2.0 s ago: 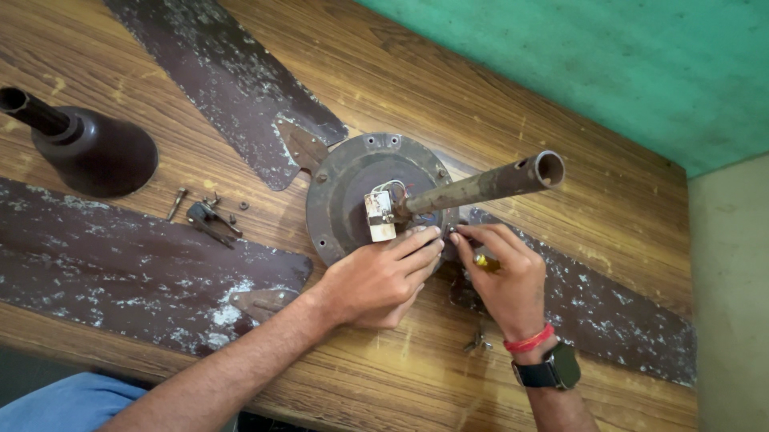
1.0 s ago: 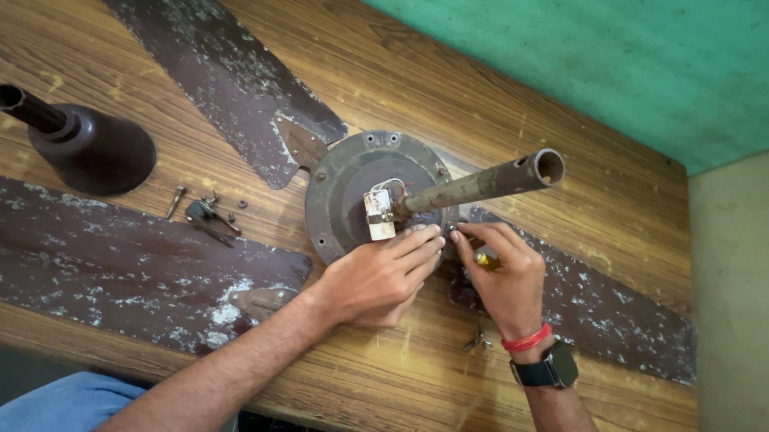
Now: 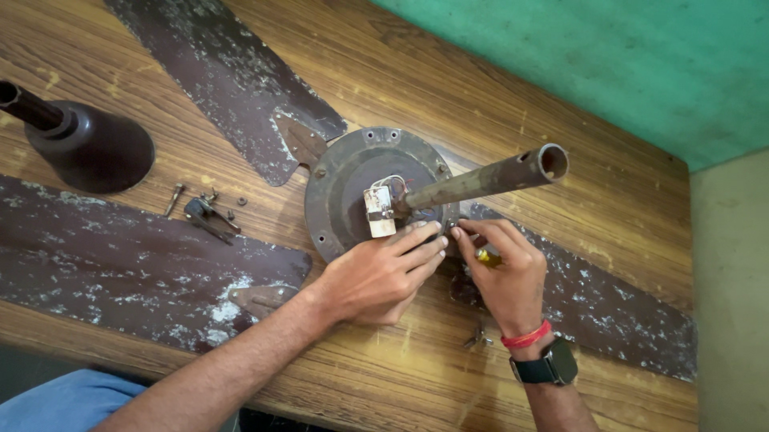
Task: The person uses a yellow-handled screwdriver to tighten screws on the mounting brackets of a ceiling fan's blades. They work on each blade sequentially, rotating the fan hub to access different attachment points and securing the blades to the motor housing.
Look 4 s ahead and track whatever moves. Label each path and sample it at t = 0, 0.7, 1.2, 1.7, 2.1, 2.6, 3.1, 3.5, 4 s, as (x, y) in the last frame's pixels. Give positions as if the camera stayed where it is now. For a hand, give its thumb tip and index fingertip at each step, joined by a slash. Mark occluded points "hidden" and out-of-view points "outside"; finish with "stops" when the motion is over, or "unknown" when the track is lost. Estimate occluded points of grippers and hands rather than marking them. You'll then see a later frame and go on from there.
yellow-handled screwdriver: (485, 256) (552, 232) (523, 234) (515, 224) (506, 228) (496, 229) (496, 229) (490, 229) (488, 228)
right hand: (457, 232)/(462, 220) (561, 226)/(552, 192) (519, 225)/(547, 197) (521, 226)/(562, 189) (505, 233)/(545, 216) (495, 236)/(533, 220) (495, 235)/(531, 219) (498, 235)/(523, 214) (494, 239)/(527, 226)

